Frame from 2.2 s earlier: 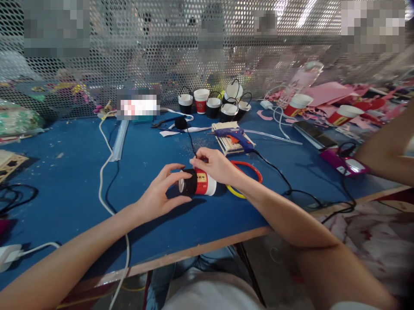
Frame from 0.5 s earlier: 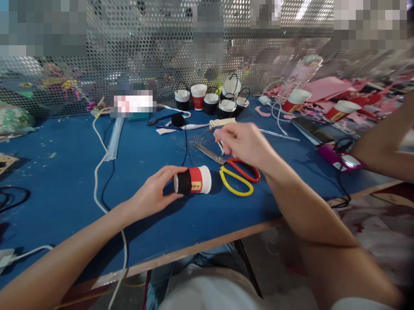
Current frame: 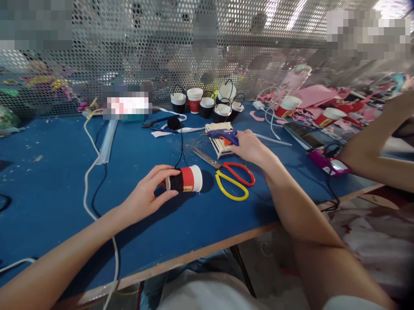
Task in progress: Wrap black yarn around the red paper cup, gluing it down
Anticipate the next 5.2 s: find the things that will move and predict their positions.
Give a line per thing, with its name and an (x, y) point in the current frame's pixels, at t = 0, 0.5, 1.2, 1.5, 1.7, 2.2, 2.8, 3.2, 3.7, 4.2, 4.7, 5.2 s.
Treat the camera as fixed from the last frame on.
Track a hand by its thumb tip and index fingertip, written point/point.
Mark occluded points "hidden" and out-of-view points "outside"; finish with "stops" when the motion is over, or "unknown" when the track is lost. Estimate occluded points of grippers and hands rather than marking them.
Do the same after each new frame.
red and white paper cup partly wrapped in black yarn: (185, 179) (183, 177) (179, 172) (179, 172) (180, 172) (179, 173) (179, 172) (177, 171) (176, 170) (176, 170) (180, 175) (180, 174)
blue hot glue gun: (226, 135) (228, 129) (214, 155) (212, 159) (212, 160) (213, 161) (213, 163) (213, 166) (212, 167) (213, 168) (215, 164) (216, 166)
left hand: (175, 191)/(180, 174) (174, 189)/(177, 171) (170, 183)/(173, 168) (170, 183)/(174, 169) (170, 183)/(174, 169) (172, 186)/(174, 167) (171, 184)/(172, 165) (171, 181)/(170, 164) (171, 180)/(169, 163) (171, 181)/(169, 164) (172, 188)/(174, 170) (173, 188)/(174, 170)
right hand: (231, 146)/(234, 144) (231, 141)/(231, 143) (207, 169)/(213, 169) (207, 169)/(207, 169) (207, 170)/(206, 170) (207, 171)/(208, 171) (209, 174)/(209, 173) (207, 175)/(207, 174) (209, 176)/(208, 175) (210, 177)/(209, 176) (210, 173)/(210, 172) (213, 176)/(216, 178)

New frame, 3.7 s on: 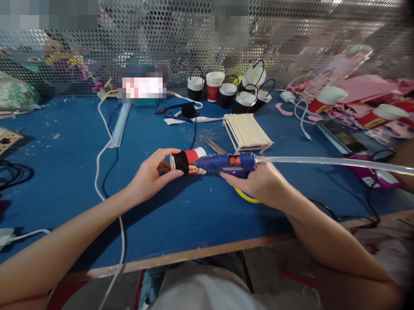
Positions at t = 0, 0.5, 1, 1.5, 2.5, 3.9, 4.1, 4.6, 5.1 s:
red and white paper cup partly wrapped in black yarn: (188, 161) (188, 161) (192, 167) (192, 167) (194, 169) (190, 163) (190, 162) (190, 162) (195, 172)
left hand: (182, 171)/(181, 153) (182, 172)/(181, 154) (183, 180)/(186, 161) (183, 180)/(186, 161) (183, 181)/(189, 167) (184, 176)/(181, 156) (184, 175)/(180, 156) (183, 176)/(180, 156) (185, 185)/(189, 164)
right hand: (226, 172)/(223, 170) (227, 174)/(224, 172) (227, 169)/(226, 168) (229, 172)/(233, 175) unknown

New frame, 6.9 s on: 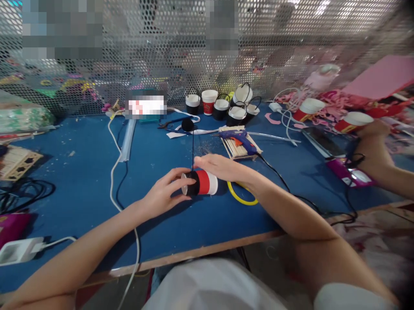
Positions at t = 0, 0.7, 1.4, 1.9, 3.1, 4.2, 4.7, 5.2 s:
black yarn strand: hidden (202, 157) (198, 159) (195, 157) (195, 163) (190, 151) stops
left hand: (189, 195)/(195, 183) (190, 193)/(190, 173) (192, 199)/(195, 177) (191, 198)/(195, 177) (192, 199)/(195, 178) (188, 190)/(191, 172) stops

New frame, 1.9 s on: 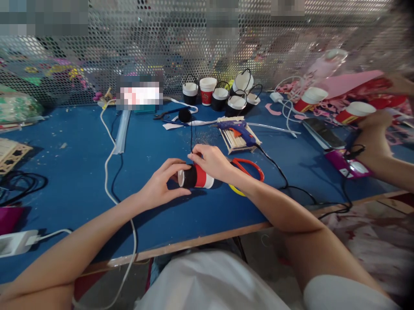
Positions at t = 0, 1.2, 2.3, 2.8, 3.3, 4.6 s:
red and white paper cup partly wrapped in black yarn: (197, 177) (198, 180) (193, 172) (191, 171) (191, 171) (187, 167)
blue hot glue gun: (240, 128) (240, 128) (238, 125) (234, 123) (229, 125) (225, 150)
black yarn strand: (191, 148) (191, 154) (186, 141) stops
left hand: (188, 189)/(191, 169) (188, 191)/(191, 169) (184, 182)/(188, 163) (183, 179)/(187, 163) (184, 180)/(187, 164) (180, 175)/(183, 160)
right hand: (190, 155)/(195, 160) (190, 159)/(196, 164) (242, 132)/(242, 130) (240, 137)/(244, 126) (233, 141)/(235, 132) (216, 165)/(217, 165)

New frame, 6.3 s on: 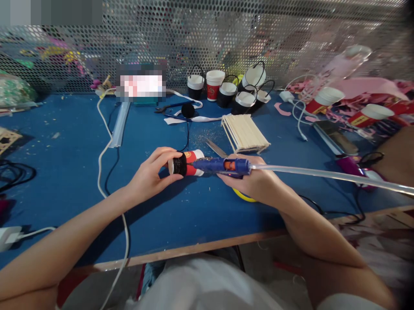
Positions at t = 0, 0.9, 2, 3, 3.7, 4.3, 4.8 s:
red and white paper cup partly wrapped in black yarn: (187, 164) (189, 168) (192, 171) (189, 169) (188, 168) (190, 169) (191, 170)
left hand: (180, 175)/(183, 156) (181, 178)/(185, 162) (178, 179)/(187, 171) (182, 181)/(183, 160) (182, 179)/(181, 159) (182, 182)/(183, 161) (183, 182)/(184, 165)
right hand: (219, 174)/(225, 171) (220, 172)/(226, 168) (224, 168)/(225, 169) (223, 172)/(223, 173) (223, 175)/(221, 176) (223, 173)/(221, 173) (236, 169)/(219, 171)

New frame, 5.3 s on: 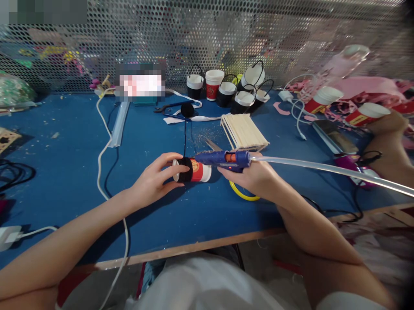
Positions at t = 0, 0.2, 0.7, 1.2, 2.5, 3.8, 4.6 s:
red and white paper cup partly wrapped in black yarn: (193, 171) (193, 170) (191, 166) (193, 167) (199, 182) (199, 179) (198, 178)
blue hot glue gun: (228, 158) (226, 158) (243, 127) (245, 128) (249, 133) stops
black yarn strand: (185, 138) (185, 138) (185, 138) (185, 138) (203, 150) (195, 148) (193, 148)
left hand: (180, 181)/(187, 170) (180, 179)/(187, 171) (180, 176)/(186, 168) (180, 177)/(187, 168) (188, 194)/(190, 168) (188, 190)/(192, 167) (187, 189)/(193, 172)
right hand: (222, 166)/(222, 168) (221, 166)/(220, 167) (237, 139)/(242, 141) (247, 130)/(254, 131) (200, 140)/(208, 148) (190, 154)/(201, 161) (189, 156)/(198, 162)

